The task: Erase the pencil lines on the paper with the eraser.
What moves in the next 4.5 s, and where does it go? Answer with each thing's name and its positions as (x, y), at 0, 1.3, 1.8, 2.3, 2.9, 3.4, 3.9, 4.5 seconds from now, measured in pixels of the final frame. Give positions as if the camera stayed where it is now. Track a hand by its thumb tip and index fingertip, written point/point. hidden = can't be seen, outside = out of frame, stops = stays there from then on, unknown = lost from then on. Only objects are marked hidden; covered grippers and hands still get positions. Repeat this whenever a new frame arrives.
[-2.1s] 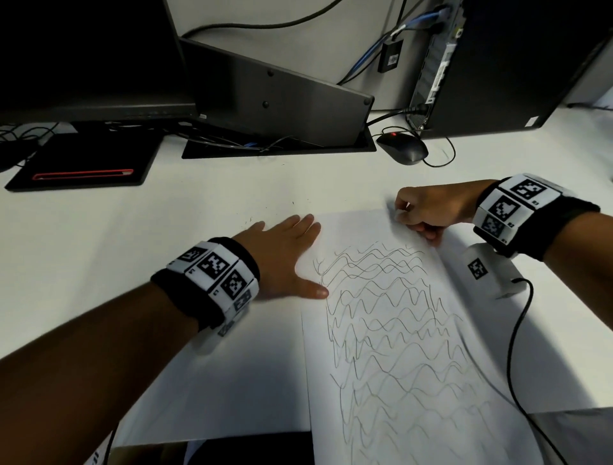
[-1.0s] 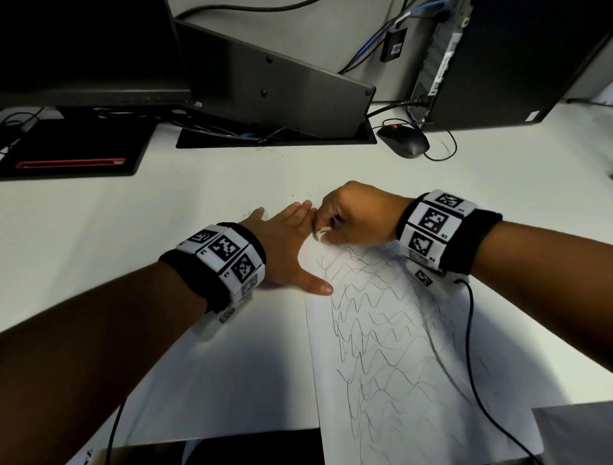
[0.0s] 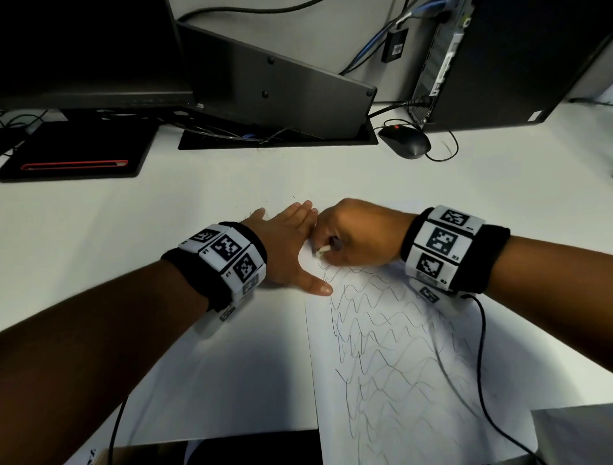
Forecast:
small white eraser: (322, 251) (336, 250) (339, 234) (341, 249) (345, 248) (347, 254) (355, 233) (360, 232)
left hand: (333, 289)/(318, 211) (350, 286)/(341, 220) (349, 288)/(339, 213) (348, 288)/(337, 214) (347, 288)/(334, 213) stops
right hand: (324, 254)/(319, 253) (339, 251)/(334, 252) (346, 235)/(341, 238) (347, 247)/(341, 251) (352, 245)/(344, 248) (354, 252)/(348, 256) (360, 235)/(351, 239) (362, 235)/(354, 238)

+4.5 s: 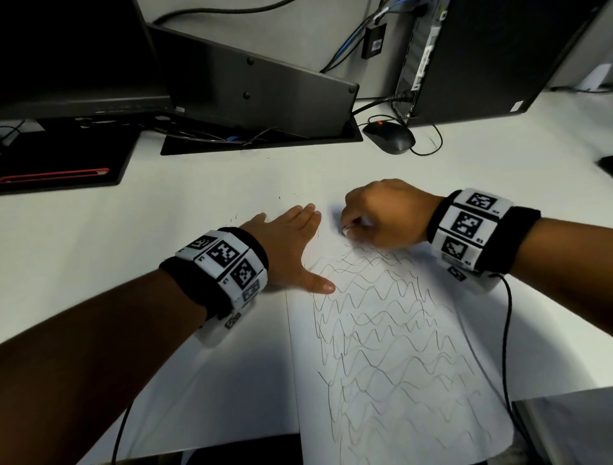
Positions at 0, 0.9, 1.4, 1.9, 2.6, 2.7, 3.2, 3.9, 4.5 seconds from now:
small white eraser: (346, 231) (351, 228) (347, 255) (354, 235) (357, 248) (358, 228) (355, 226) (356, 241) (361, 241)
left hand: (332, 288)/(317, 212) (354, 281)/(344, 209) (351, 283)/(344, 215) (350, 284)/(341, 212) (348, 285)/(338, 211) (348, 286)/(337, 211) (361, 284)/(354, 211) stops
right hand: (348, 234)/(340, 237) (359, 228)/(353, 231) (352, 252)/(348, 256) (356, 239)/(353, 239) (362, 248)/(361, 249) (362, 234)/(353, 238) (360, 230)/(351, 226) (360, 247)/(348, 247) (363, 247)/(352, 248)

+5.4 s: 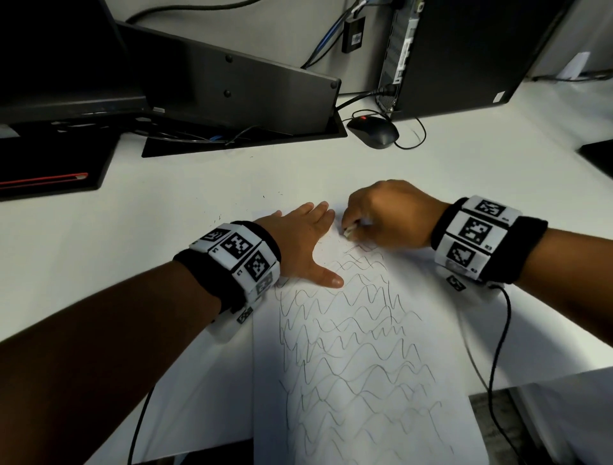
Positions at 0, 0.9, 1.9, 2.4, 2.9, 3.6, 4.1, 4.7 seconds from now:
small white eraser: (349, 230) (345, 242) (347, 241) (348, 232) (351, 240) (352, 227) (358, 254) (354, 248)
left hand: (342, 282)/(333, 209) (338, 282)/(330, 210) (354, 279)/(347, 212) (353, 280)/(346, 212) (354, 282)/(344, 211) (353, 281)/(350, 213) (363, 278)/(358, 223) (363, 278)/(357, 220)
right hand: (351, 235)/(340, 235) (348, 245)/(337, 245) (351, 243)/(345, 244) (352, 236)/(346, 237) (354, 242)/(347, 244) (354, 234)/(347, 237) (361, 260)/(352, 260) (359, 252)/(349, 253)

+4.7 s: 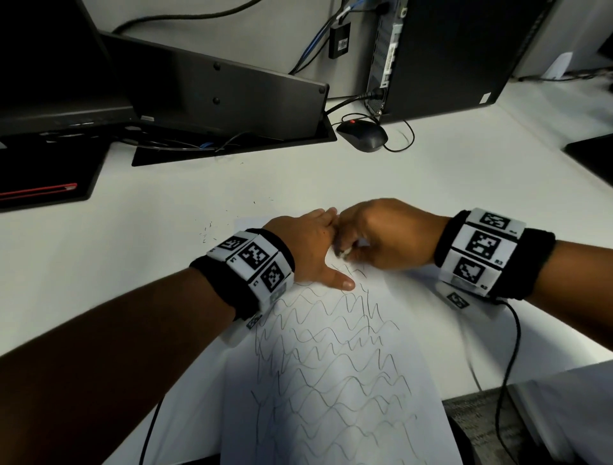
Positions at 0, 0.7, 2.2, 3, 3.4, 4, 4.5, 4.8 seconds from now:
small white eraser: (345, 252) (352, 257) (352, 260) (359, 252) (362, 256) (359, 241) (365, 257) (354, 258)
right hand: (349, 256)/(340, 257) (356, 256)/(346, 258) (353, 262)/(347, 265) (363, 255)/(353, 258) (363, 257)/(356, 261) (360, 245)/(354, 248) (367, 256)/(360, 260) (357, 261)/(350, 263)

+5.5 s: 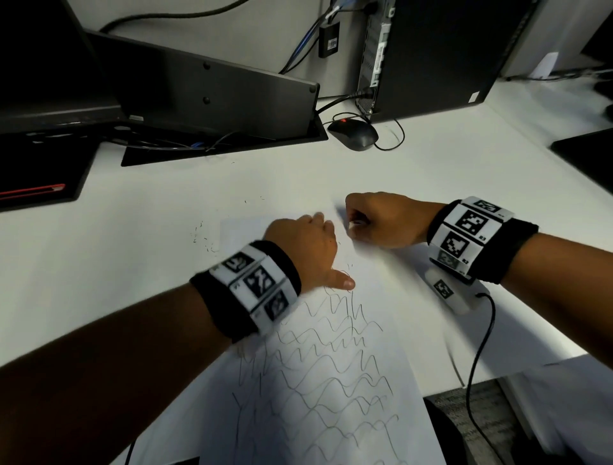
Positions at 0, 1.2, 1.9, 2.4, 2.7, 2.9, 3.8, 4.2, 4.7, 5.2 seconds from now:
small white eraser: (351, 225) (352, 226) (351, 226) (352, 226) (354, 224) (306, 227) (263, 247) (266, 257) (271, 258) (271, 246)
white paper with wavy pencil lines: (307, 337) (307, 337) (307, 337) (307, 337) (314, 334) (333, 309) (331, 300) stops
left hand: (354, 279)/(328, 226) (365, 319)/(338, 243) (314, 318)/(269, 246) (285, 314)/(234, 250) (269, 331)/(252, 239) (291, 304)/(271, 225) (282, 289)/(271, 217) (281, 290)/(266, 215) (281, 290)/(262, 214) (281, 290)/(261, 213)
right hand: (353, 231)/(359, 228) (356, 228)/(362, 227) (356, 229)/(364, 228) (357, 228)/(364, 227) (359, 226)/(360, 226) (311, 225)/(307, 231) (266, 252)/(259, 250) (270, 256)/(263, 255) (275, 254)/(269, 254) (275, 248)/(271, 248)

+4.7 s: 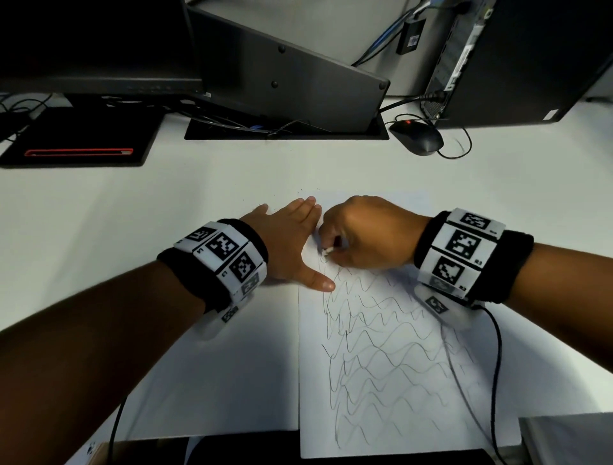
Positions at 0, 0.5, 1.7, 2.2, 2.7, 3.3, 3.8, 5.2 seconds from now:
small white eraser: (327, 251) (329, 239) (343, 221) (350, 239) (347, 253) (342, 248) (360, 221) (361, 247)
left hand: (334, 285)/(319, 206) (334, 284)/(318, 205) (350, 282)/(339, 208) (348, 281)/(334, 205) (348, 282)/(334, 205) (348, 282)/(335, 205) (351, 282)/(334, 204) (367, 282)/(355, 203)
right hand: (332, 248)/(325, 247) (333, 242)/(328, 241) (344, 228)/(339, 230) (352, 238)/(348, 241) (353, 246)/(350, 250) (349, 241)/(347, 247) (367, 223)/(356, 222) (371, 244)/(360, 249)

